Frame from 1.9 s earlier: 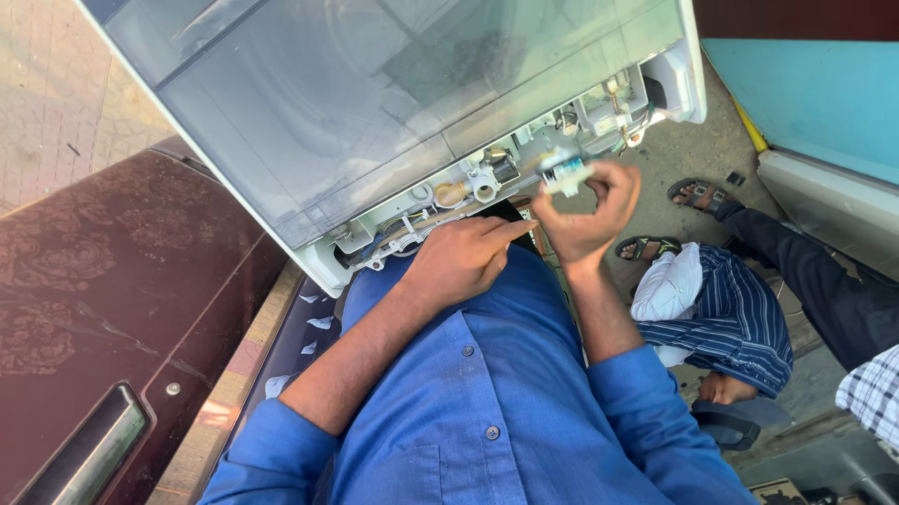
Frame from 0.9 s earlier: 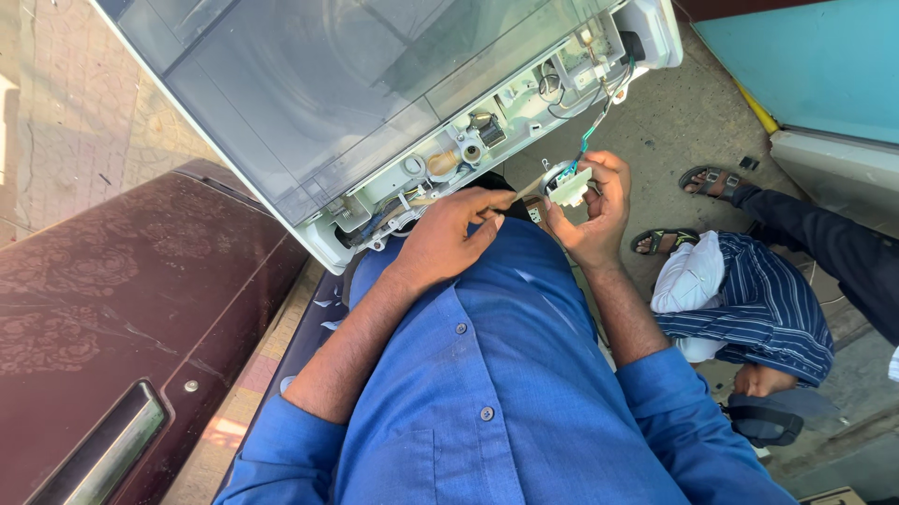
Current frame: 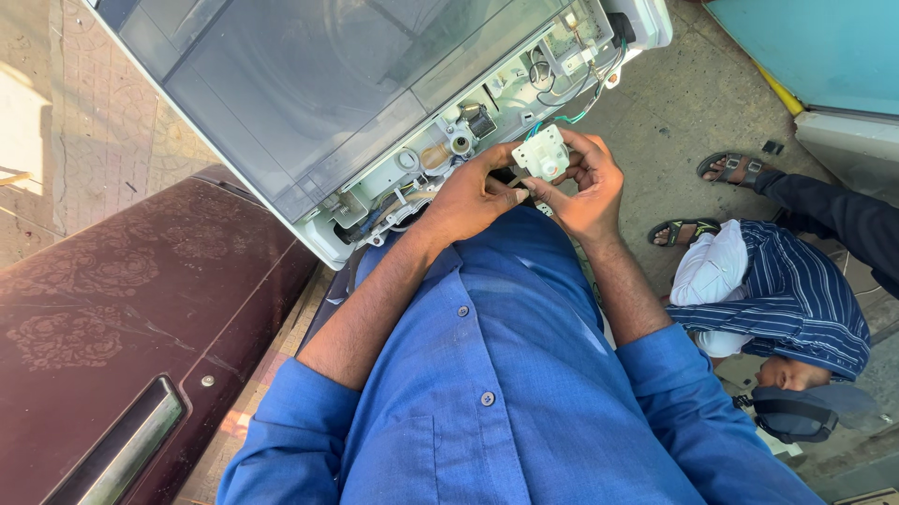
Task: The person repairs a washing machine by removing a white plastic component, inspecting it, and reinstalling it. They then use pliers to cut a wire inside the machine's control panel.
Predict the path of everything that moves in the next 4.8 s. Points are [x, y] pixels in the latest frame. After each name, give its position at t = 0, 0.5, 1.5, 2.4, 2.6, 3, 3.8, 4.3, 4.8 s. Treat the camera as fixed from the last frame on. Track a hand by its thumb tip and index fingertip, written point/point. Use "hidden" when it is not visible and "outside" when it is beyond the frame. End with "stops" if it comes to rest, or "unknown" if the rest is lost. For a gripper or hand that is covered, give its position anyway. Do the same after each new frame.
white plastic pressure switch: [542, 154] [550, 139] [548, 94] [533, 87] [529, 89] [540, 89] [532, 74] [528, 76] [522, 75]
left hand: [523, 194]/[524, 151] [516, 189]/[516, 144] [525, 178]/[510, 97] [522, 99]/[507, 88] [516, 100]/[499, 105] [524, 127]/[515, 114] [514, 122]/[506, 99] [507, 100]/[491, 93] [499, 92]/[494, 68]
right hand: [529, 183]/[555, 133] [548, 153]/[562, 118] [545, 125]/[569, 79] [524, 123]/[547, 79] [523, 127]/[544, 80] [536, 113]/[561, 62] [541, 100]/[558, 49] [530, 109]/[552, 63] [514, 107]/[546, 92]

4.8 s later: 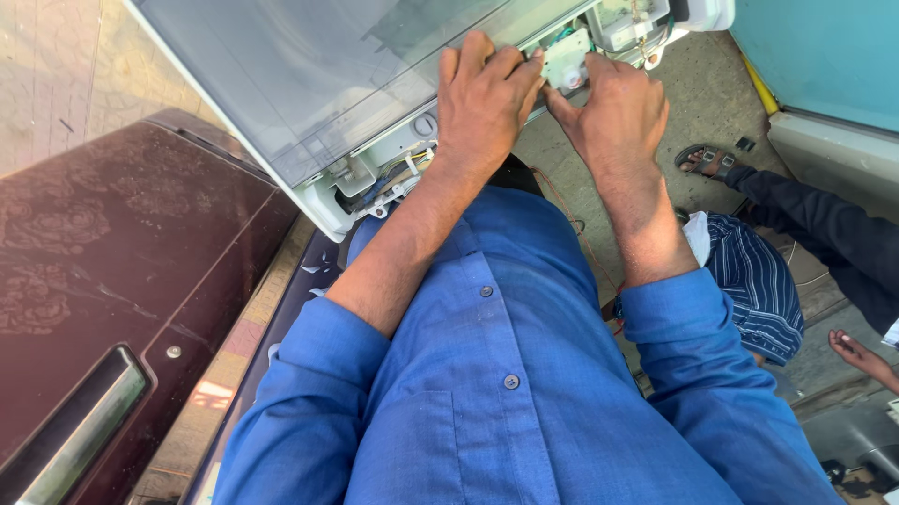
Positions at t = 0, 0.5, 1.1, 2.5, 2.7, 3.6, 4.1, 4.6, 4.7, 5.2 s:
white plastic pressure switch: [566, 60] [564, 65] [561, 60] [579, 84] [582, 79] [586, 83] [600, 83] stops
left hand: [542, 78]/[541, 52] [539, 84]/[540, 54] [540, 86]/[539, 49] [532, 101]/[543, 67] [530, 96]/[541, 59] [540, 89]/[543, 65] [547, 92]/[555, 62] [553, 90]/[568, 53] [553, 89]/[567, 50] [551, 99]/[568, 59]
right hand: [550, 94]/[588, 80] [596, 96]/[582, 61] [577, 67]/[578, 66] [600, 93]/[600, 98] [606, 92]/[605, 97] [610, 83]/[621, 98] [630, 83]/[633, 96] [618, 70]/[624, 80] [617, 69]/[622, 79] [614, 70]/[617, 84]

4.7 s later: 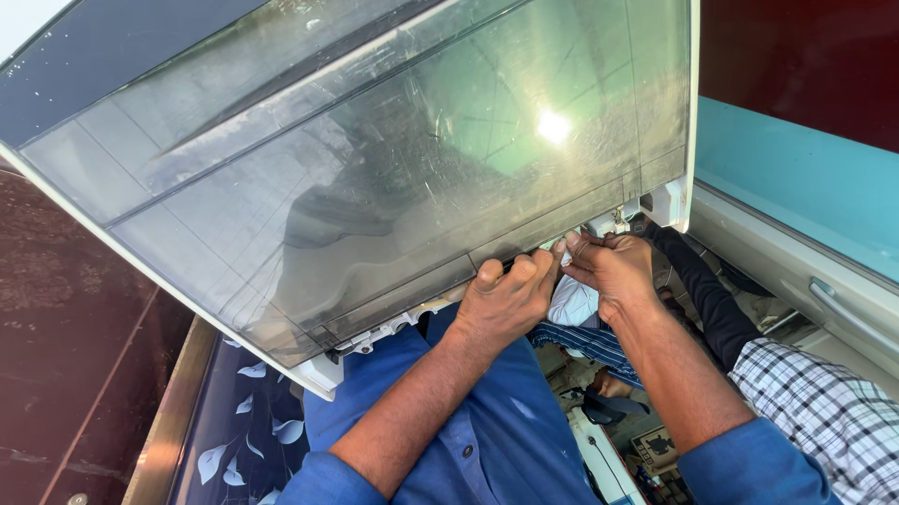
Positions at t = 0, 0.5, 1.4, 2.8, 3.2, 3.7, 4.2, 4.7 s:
white plastic pressure switch: [565, 252] [569, 258] [544, 248] [556, 250] [550, 248] [559, 241] [576, 241] [561, 236]
left hand: [546, 270]/[556, 243] [547, 279]/[560, 251] [536, 314]/[550, 270] [548, 316]/[549, 265] [546, 312]/[548, 263] [540, 307]/[553, 256] [546, 302]/[556, 261] [538, 302]/[539, 256]
right hand: [572, 235]/[575, 240] [573, 237]/[572, 244] [553, 243]/[546, 230] [563, 242]/[559, 239] [560, 241]/[557, 239] [570, 237]/[563, 227] [590, 240]/[574, 247] [577, 227]/[570, 230]

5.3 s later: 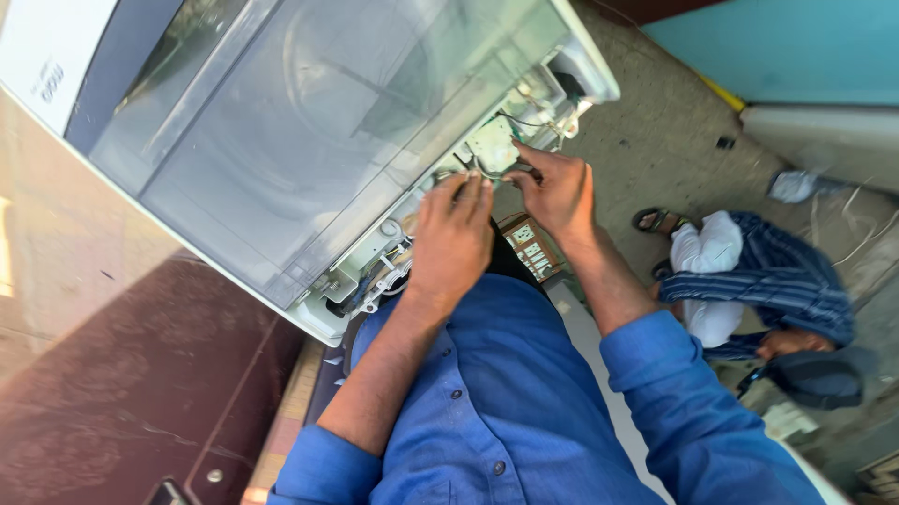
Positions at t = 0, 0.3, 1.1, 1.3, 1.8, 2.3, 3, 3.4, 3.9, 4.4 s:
white plastic pressure switch: [493, 144] [510, 158] [511, 136] [506, 137] [523, 144] [534, 138] [548, 128] [538, 125] [536, 124] [552, 121]
left hand: [483, 219]/[487, 172] [509, 193]/[515, 114] [524, 175]/[525, 59] [530, 177]/[532, 61] [535, 171]/[528, 57] [536, 122]/[530, 49] [520, 107]/[539, 75] [511, 107]/[540, 78] [517, 104]/[539, 79] [520, 100]/[533, 75]
right hand: [513, 172]/[515, 138] [518, 182]/[522, 150] [516, 166]/[564, 96] [518, 167]/[527, 118] [520, 166]/[531, 129] [529, 163]/[527, 135] [514, 156]/[561, 120] [511, 150]/[546, 111] [518, 147]/[547, 109] [529, 135]/[559, 103]

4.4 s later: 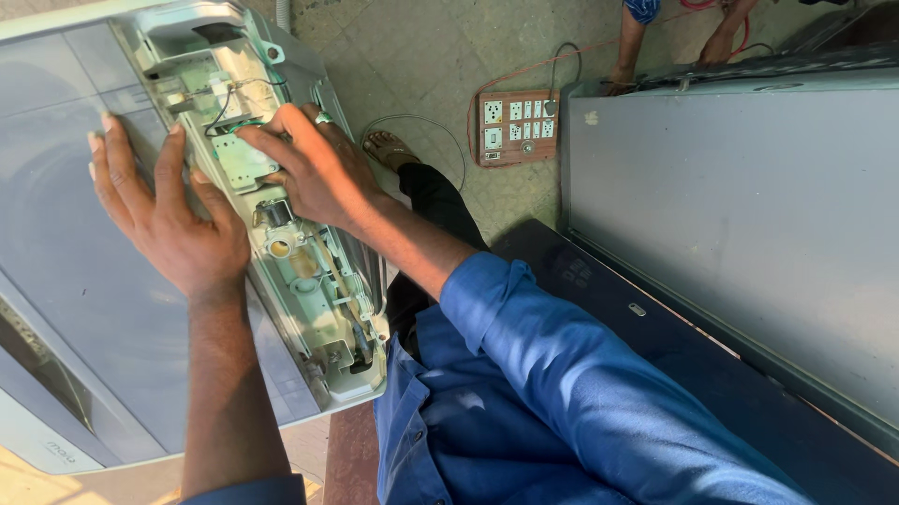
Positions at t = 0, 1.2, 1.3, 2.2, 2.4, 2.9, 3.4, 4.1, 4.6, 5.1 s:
white plastic pressure switch: [244, 159] [247, 114] stops
left hand: [193, 175]/[183, 137] [169, 153]/[151, 131] [168, 155]/[150, 133] [177, 146]/[149, 116] [177, 147]/[151, 119] [179, 148]/[158, 120] [179, 152]/[157, 124] [185, 152]/[164, 122] [188, 146]/[170, 115] [179, 153]/[160, 111]
right hand: [267, 173]/[240, 129] [438, 189]/[427, 182] [494, 177]/[484, 164] [546, 229]/[537, 225] [539, 229]/[534, 224] [532, 223]/[528, 220] [533, 221]/[526, 218] [533, 215]/[530, 212] [530, 195]/[524, 194] [532, 192]/[523, 186]

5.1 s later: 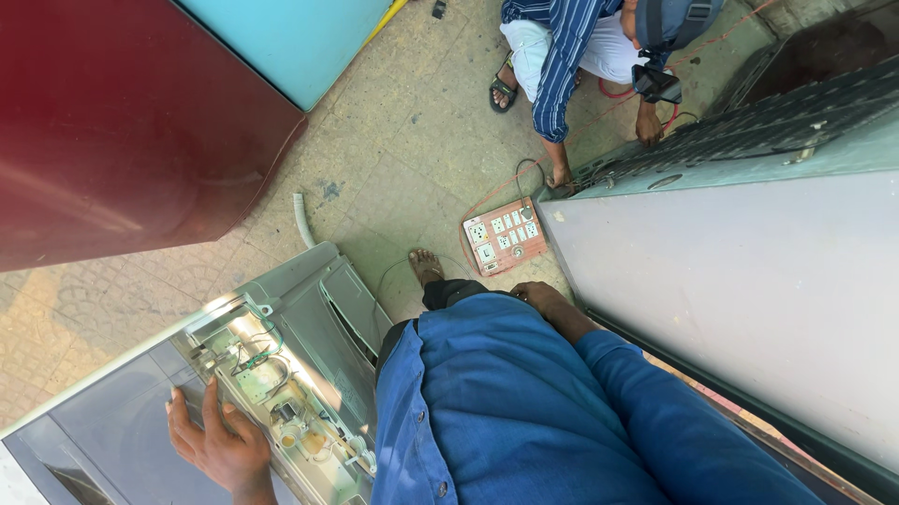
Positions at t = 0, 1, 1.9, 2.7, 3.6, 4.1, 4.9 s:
right hand: [514, 301]/[507, 296] [569, 241]/[560, 237] [535, 288]/[532, 280] [532, 295]/[528, 287] [560, 237]/[574, 205] [569, 227]/[568, 219] [533, 274]/[533, 267]

